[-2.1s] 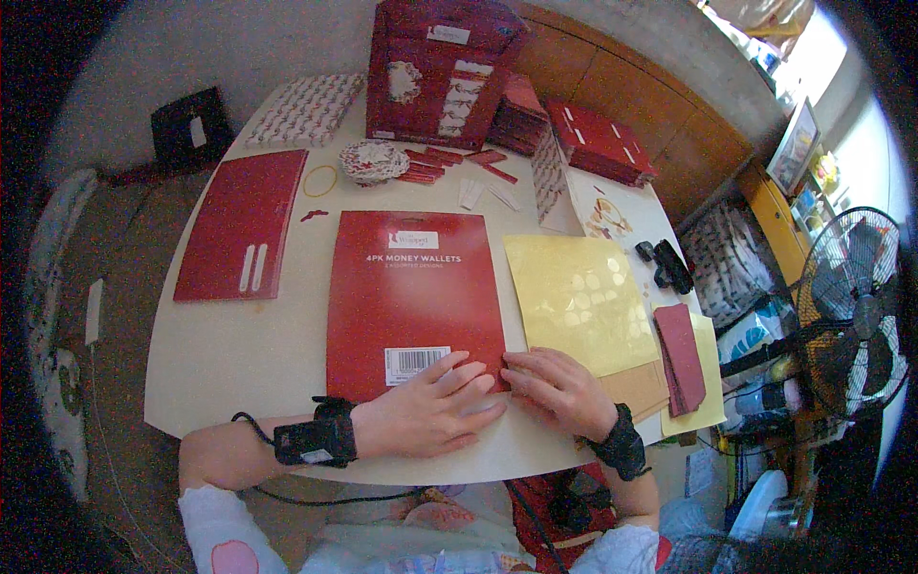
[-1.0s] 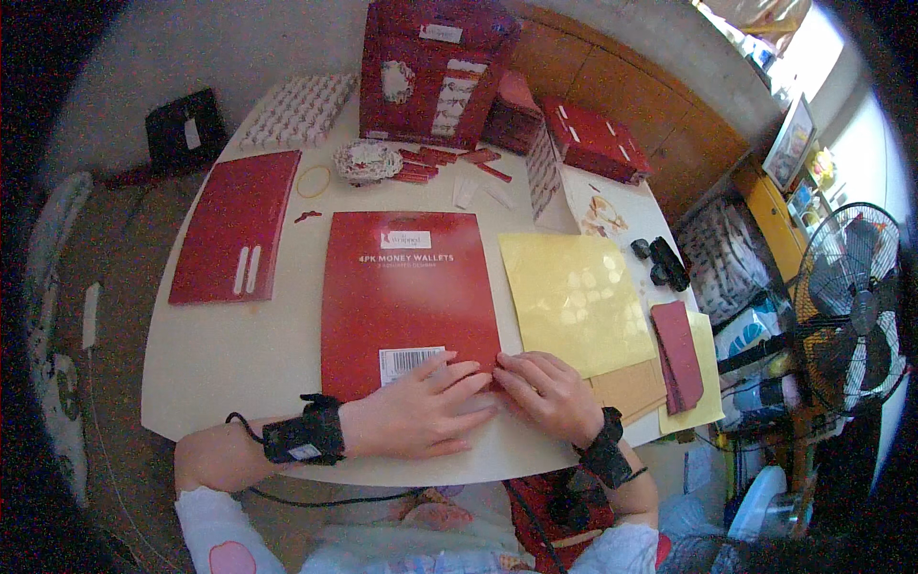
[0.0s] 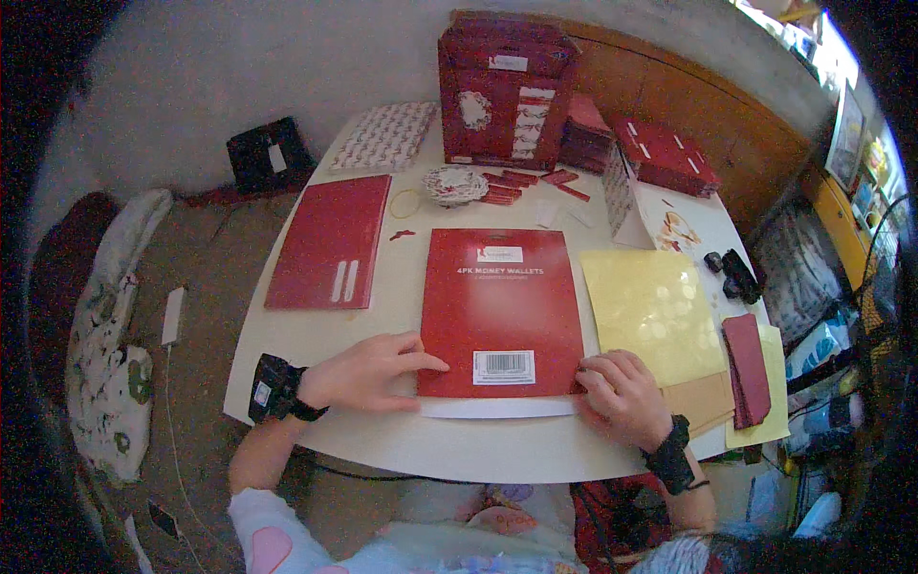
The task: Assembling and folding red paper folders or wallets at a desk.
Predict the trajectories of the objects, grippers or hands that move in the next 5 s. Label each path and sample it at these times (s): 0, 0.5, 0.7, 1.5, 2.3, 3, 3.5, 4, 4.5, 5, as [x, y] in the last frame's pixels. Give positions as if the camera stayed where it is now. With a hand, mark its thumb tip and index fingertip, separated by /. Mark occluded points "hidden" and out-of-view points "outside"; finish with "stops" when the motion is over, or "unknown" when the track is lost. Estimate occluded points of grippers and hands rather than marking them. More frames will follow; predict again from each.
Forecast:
left hand: [414, 406]/[439, 363] [418, 400]/[453, 371] [418, 398]/[447, 371] [419, 410]/[427, 403] [429, 408]/[448, 373] [432, 406]/[447, 377] [457, 430]/[459, 403] [478, 425]/[482, 411] [480, 421]/[483, 410] [485, 419]/[488, 402]
right hand: [586, 398]/[581, 379] [477, 431]/[443, 401] [465, 433]/[431, 403] [479, 432]/[445, 409] [482, 438]/[445, 416] [482, 437]/[446, 414] [549, 421]/[543, 398] [541, 425]/[535, 408] [552, 424]/[537, 409] [553, 420]/[539, 406]

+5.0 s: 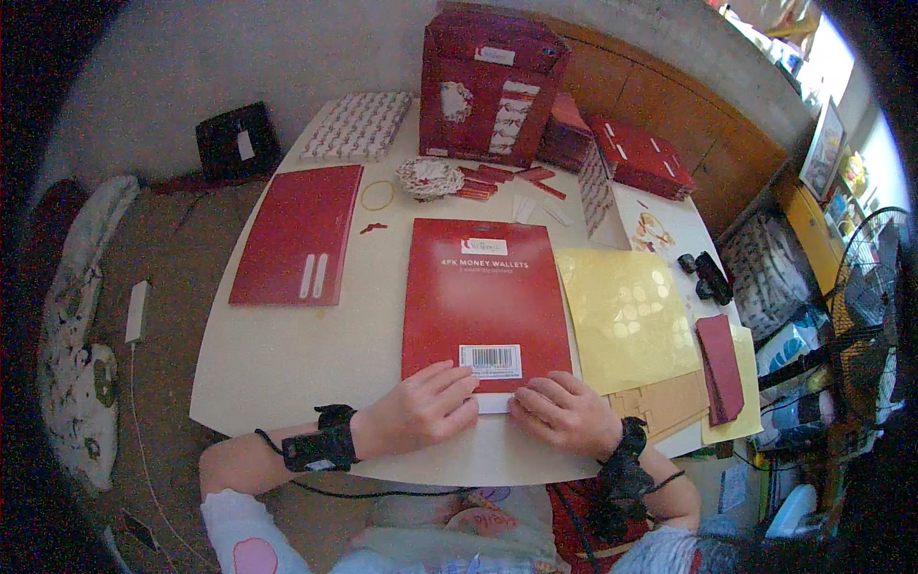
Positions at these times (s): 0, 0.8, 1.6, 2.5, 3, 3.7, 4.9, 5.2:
left hand: [461, 420]/[465, 402] [463, 417]/[463, 407] [464, 417]/[459, 413] [508, 398]/[502, 386] [500, 404]/[497, 388] [499, 395]/[489, 367] [413, 405]/[404, 391] [410, 401]/[401, 394]
right hand: [531, 419]/[516, 405] [524, 417]/[516, 402] [560, 414]/[560, 400] [557, 404]/[564, 398] [537, 401]/[538, 389] [527, 394]/[531, 360] [458, 403]/[456, 389] [461, 398]/[459, 387]

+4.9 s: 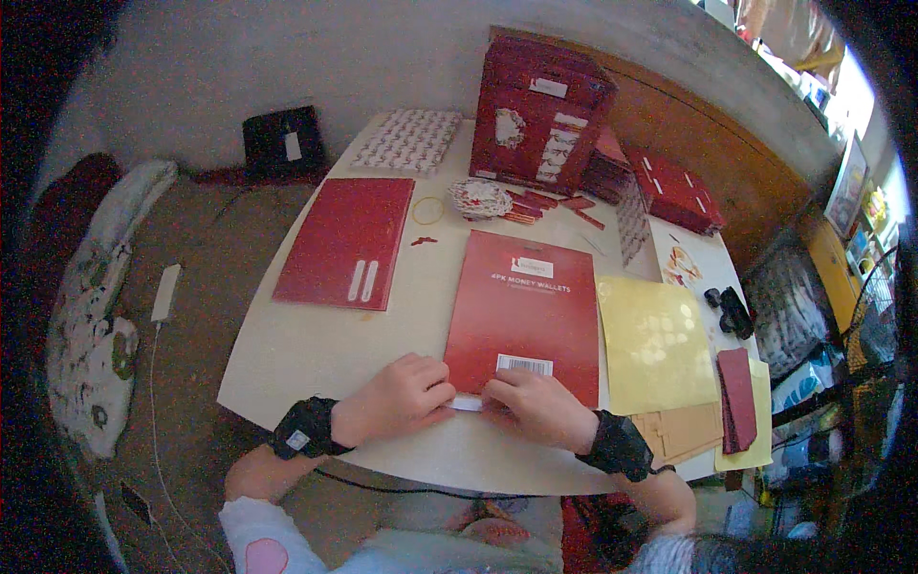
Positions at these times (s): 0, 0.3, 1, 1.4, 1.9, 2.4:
red money wallet package with barcode and white flap: [525, 317] [524, 315] [525, 315] [529, 315] [543, 319] [533, 375]
left hand: [447, 413]/[441, 398] [444, 408]/[436, 401] [451, 387]/[439, 361] [450, 407]/[441, 366] [481, 382]/[485, 351] [532, 392]/[548, 352]
right hand: [490, 414]/[490, 400] [494, 410]/[493, 399] [494, 399]/[509, 377] [507, 403]/[521, 380] [577, 403]/[572, 391] [632, 392]/[633, 384]

